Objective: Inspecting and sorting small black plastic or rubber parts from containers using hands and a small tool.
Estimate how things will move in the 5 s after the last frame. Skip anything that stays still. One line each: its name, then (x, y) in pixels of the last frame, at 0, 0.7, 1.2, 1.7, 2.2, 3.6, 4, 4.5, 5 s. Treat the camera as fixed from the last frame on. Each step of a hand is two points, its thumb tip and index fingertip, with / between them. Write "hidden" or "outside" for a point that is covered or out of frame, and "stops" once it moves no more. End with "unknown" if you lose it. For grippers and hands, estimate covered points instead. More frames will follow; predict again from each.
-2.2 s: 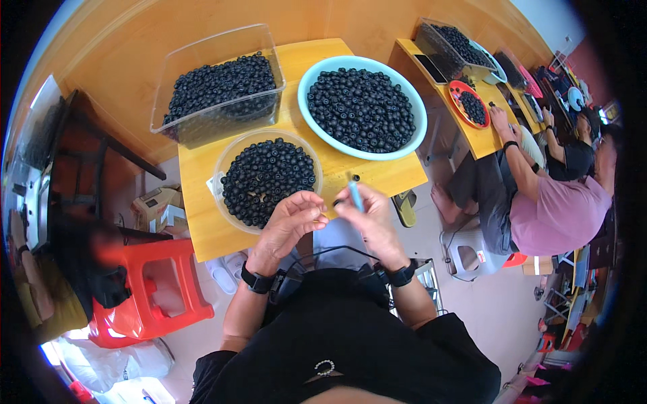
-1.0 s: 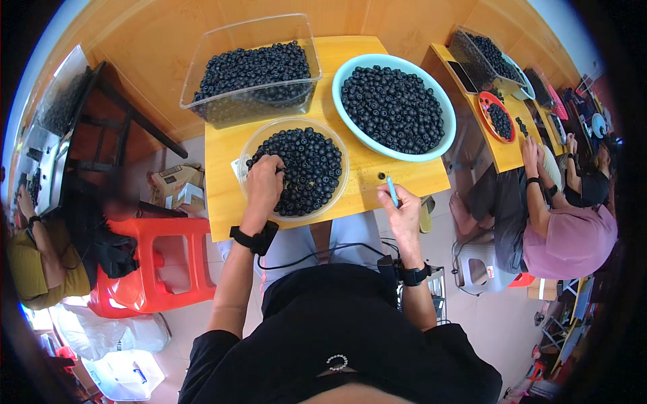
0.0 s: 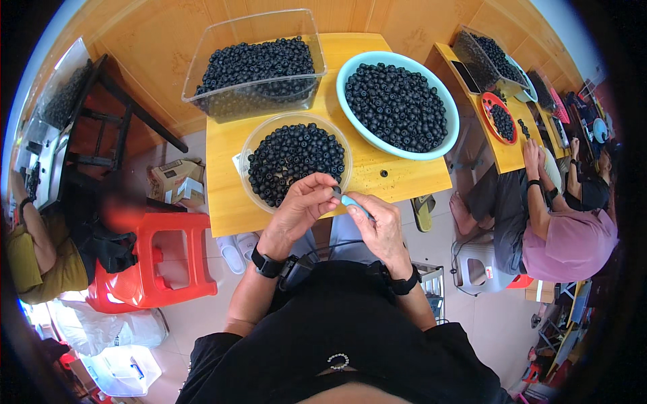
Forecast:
light blue craft knife: (353, 203) (365, 190) (371, 203) (375, 198) (435, 100) (356, 198) (351, 204) (358, 203) (386, 189)
small black round part: (337, 190) (342, 206) (350, 206) (356, 207) hidden hidden hidden hidden hidden
small black round part: hidden hidden hidden hidden hidden (324, 187) (334, 191) (341, 193) (342, 197)
left hand: (328, 191)/(333, 181) (334, 204)/(336, 199) (343, 203)/(343, 195) (348, 207)/(349, 203) (253, 173)/(253, 167) (318, 190)/(322, 179) (326, 191)/(329, 182) (333, 192)/(334, 188) (336, 195)/(335, 190)
right hand: (351, 206)/(349, 197) (369, 194)/(369, 186) (352, 213)/(352, 199) (353, 212)/(355, 204) (412, 107)/(415, 96) (356, 204)/(354, 197) (348, 207)/(348, 198) (354, 207)/(354, 196) (386, 193)/(386, 188)

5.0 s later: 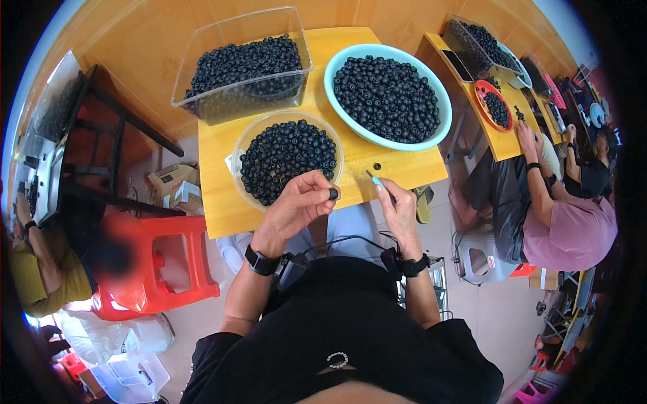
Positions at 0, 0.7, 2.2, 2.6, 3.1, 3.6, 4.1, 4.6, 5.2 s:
light blue craft knife: (378, 183) (373, 155) (373, 189) (356, 197) (342, 201) (348, 200) (367, 196) (357, 195) (426, 122)
small black round part: (333, 194) (361, 160) hidden hidden hidden hidden hidden hidden hidden
small black round part: hidden hidden hidden (313, 181) (324, 188) (329, 191) (333, 193) (338, 212) hidden
left hand: (326, 192)/(325, 187) (317, 193)/(317, 185) (279, 171)/(281, 166) (304, 181)/(308, 173) (315, 187)/(319, 179) (319, 188)/(321, 184) (325, 193)/(327, 185) (332, 211)/(332, 200) (293, 193)/(293, 185)
right hand: (379, 188)/(379, 182) (361, 166)/(363, 159) (364, 194)/(364, 188) (351, 201)/(351, 192) (339, 206)/(339, 195) (345, 203)/(344, 193) (351, 204)/(354, 187) (338, 208)/(337, 204) (406, 133)/(409, 124)

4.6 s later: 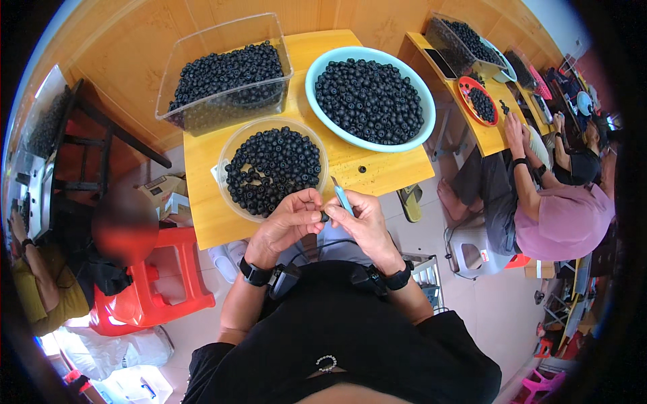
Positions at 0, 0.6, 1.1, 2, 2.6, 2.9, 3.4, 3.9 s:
light blue craft knife: (343, 198) (410, 121) (398, 140) (361, 194) (356, 195) (349, 198) (338, 207) (346, 205)
small black round part: hidden hidden hidden hidden (274, 175) (302, 186) (321, 195) (326, 196)
left hand: (319, 215)/(318, 204) (279, 199)/(279, 192) (232, 189)/(228, 184) (262, 181)/(261, 171) (269, 176)/(273, 170) (295, 188)/(307, 175) (312, 193)/(318, 186) (318, 195)/(322, 191)
right hand: (324, 213)/(324, 209) (390, 133)/(393, 124) (383, 144)/(383, 137) (350, 197)/(348, 195) (346, 201)/(345, 198) (339, 204)/(339, 198) (336, 210)/(336, 202) (343, 210)/(344, 200)

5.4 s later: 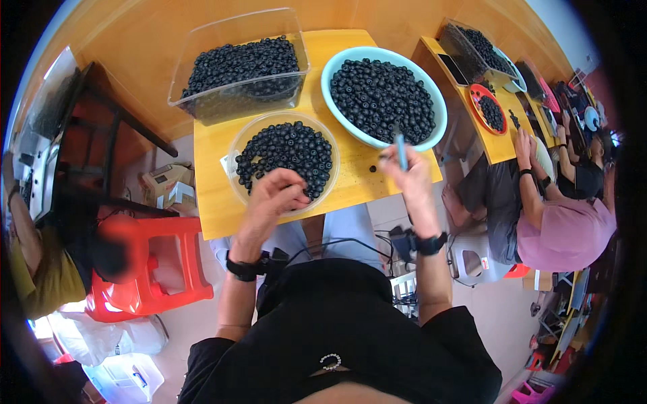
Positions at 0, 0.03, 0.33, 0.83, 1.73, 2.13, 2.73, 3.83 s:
light blue craft knife: (401, 150) (408, 141) (439, 110) (386, 166) (358, 189) (338, 204) (349, 200) (380, 183)
small black round part: (382, 158) (389, 146) hidden hidden hidden hidden hidden hidden
small black round part: hidden hidden hidden hidden (296, 186) (323, 189) (332, 191) (366, 185)
left hand: (302, 189)/(303, 183) (289, 187)/(290, 182) (239, 187)/(239, 182) (260, 202)/(259, 194) (289, 187)/(292, 179) (314, 187)/(319, 179) (322, 188)/(326, 183) (325, 195)/(327, 185)
right hand: (374, 171)/(377, 163) (385, 155)/(389, 149) (418, 113)/(423, 101) (373, 169)/(373, 165) (355, 197)/(355, 190) (337, 209)/(337, 197) (346, 204)/(346, 193) (364, 190)/(368, 179)

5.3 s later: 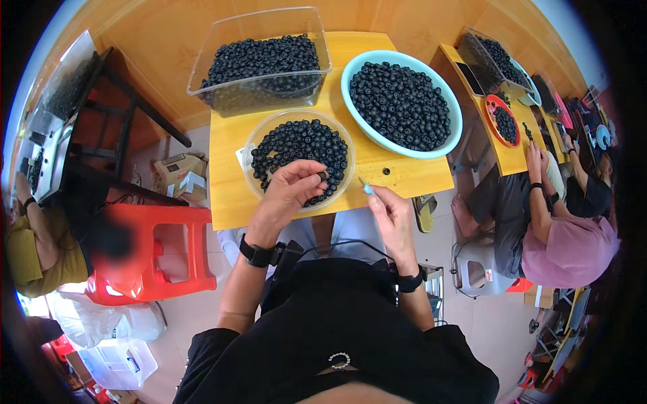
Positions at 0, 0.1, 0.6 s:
light blue craft knife: (369, 191) (357, 195) (356, 199)
small black round part: (322, 176) (331, 181) (339, 187)
left hand: (316, 178)/(319, 167) (324, 184)/(328, 171) (332, 186)/(335, 177)
right hand: (369, 199)/(369, 192) (360, 200)/(357, 194) (355, 203)/(355, 194)

